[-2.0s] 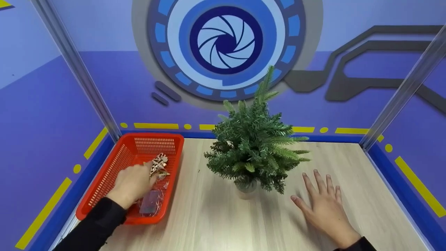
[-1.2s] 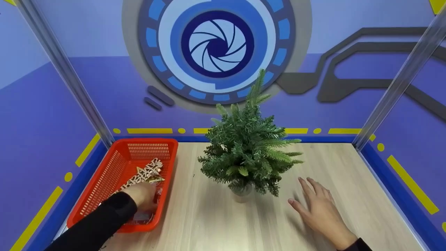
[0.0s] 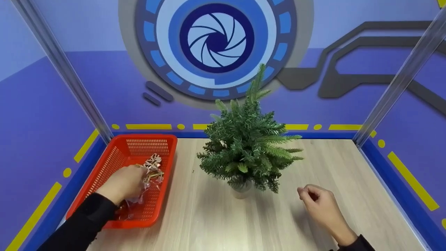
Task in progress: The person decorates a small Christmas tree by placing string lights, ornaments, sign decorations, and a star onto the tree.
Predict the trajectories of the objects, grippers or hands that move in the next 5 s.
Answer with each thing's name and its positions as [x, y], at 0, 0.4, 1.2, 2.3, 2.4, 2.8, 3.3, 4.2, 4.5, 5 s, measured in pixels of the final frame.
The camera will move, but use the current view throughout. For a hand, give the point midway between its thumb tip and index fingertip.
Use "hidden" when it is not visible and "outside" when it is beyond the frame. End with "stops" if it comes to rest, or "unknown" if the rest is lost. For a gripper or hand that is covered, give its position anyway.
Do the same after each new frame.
clear string lights with battery box: [139, 192] [142, 173] [143, 150] [235, 209] [240, 212] [245, 212] [244, 212] [256, 201] [259, 200] [263, 200]
left hand: [147, 184] [144, 167] [146, 148] [241, 210] [245, 211] [251, 215] [240, 211] [234, 208] [226, 207] [230, 212]
right hand: [304, 196] [302, 197] [296, 202] [248, 218] [246, 215] [239, 208] [247, 211] [276, 202] [305, 196] [310, 193]

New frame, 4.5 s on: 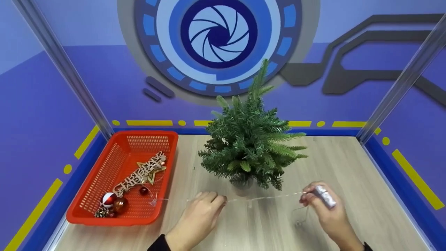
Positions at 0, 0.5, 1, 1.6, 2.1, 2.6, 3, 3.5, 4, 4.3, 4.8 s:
clear string lights with battery box: [261, 198] [265, 198] [259, 212] [280, 194] [300, 185] [307, 194] [290, 202] [284, 206] [272, 215] [268, 218] [256, 216]
left hand: [228, 205] [232, 210] [258, 217] [239, 204] [230, 202] [253, 214] [268, 222] [269, 217] [272, 215] [267, 219] [248, 216]
right hand: [309, 194] [313, 191] [265, 214] [300, 193] [347, 179] [318, 193] [296, 207] [285, 211] [269, 218] [269, 218] [273, 216]

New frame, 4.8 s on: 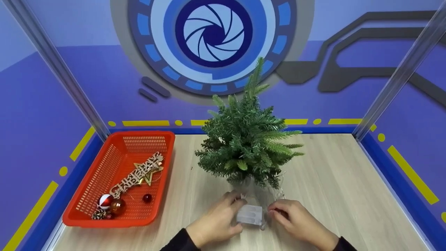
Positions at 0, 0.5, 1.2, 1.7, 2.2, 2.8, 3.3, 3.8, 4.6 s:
clear string lights with battery box: [254, 215] [252, 216] [259, 210] [264, 205] [266, 199] [266, 197] [280, 179] [287, 176] [288, 172]
left hand: [246, 215] [242, 214] [248, 211] [224, 199] [201, 195] [183, 192] [196, 176] unknown
right hand: [271, 215] [262, 215] [263, 216] [282, 214] [305, 208] [323, 205] [341, 189] [338, 185] [333, 184]

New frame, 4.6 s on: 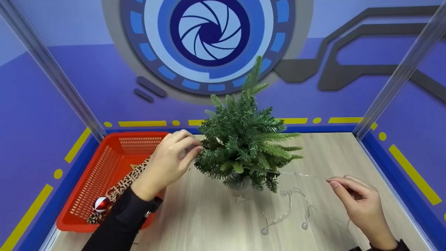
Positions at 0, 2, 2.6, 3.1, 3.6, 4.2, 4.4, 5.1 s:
clear string lights with battery box: [287, 174] [293, 171] [291, 161] [290, 194] stops
left hand: [204, 151] [204, 167] [206, 170] [200, 164] stops
right hand: [334, 186] [337, 179] [330, 165] [321, 166] [320, 168] [302, 155] [304, 159] [313, 168]

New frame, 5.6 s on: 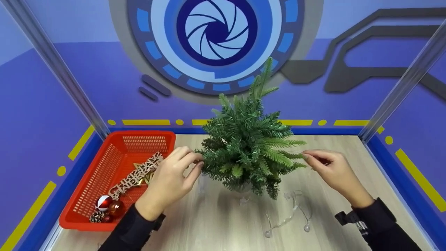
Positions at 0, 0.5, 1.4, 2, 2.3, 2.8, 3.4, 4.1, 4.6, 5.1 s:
clear string lights with battery box: [293, 195] [292, 196] [292, 192] [301, 194] [302, 190] [312, 196] [322, 193] [324, 196] [335, 197] [318, 190]
left hand: [205, 165] [203, 175] [288, 222] [300, 210] [304, 212] [320, 205] [331, 193] [325, 191] [344, 235] [332, 228]
right hand: [305, 159] [302, 164] [311, 175] [313, 175] [314, 176] [321, 173] [326, 209] [333, 210] [348, 192] [344, 186]

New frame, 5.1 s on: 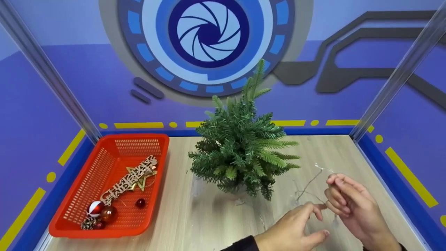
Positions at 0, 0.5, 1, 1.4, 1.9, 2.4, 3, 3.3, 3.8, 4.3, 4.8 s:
clear string lights with battery box: [311, 190] [308, 189] [320, 207] [313, 201] [302, 188] [284, 186] [280, 177] [282, 166] [282, 163] [293, 146] hidden
left hand: [326, 227] [330, 237] [290, 236] [273, 226] [256, 217] [247, 195] [233, 172] [230, 152] [228, 136] [230, 134] unknown
right hand: [337, 185] [335, 181] [349, 171] [352, 170] [350, 172] [343, 174] [333, 186] [338, 182] [352, 169] [366, 158] unknown

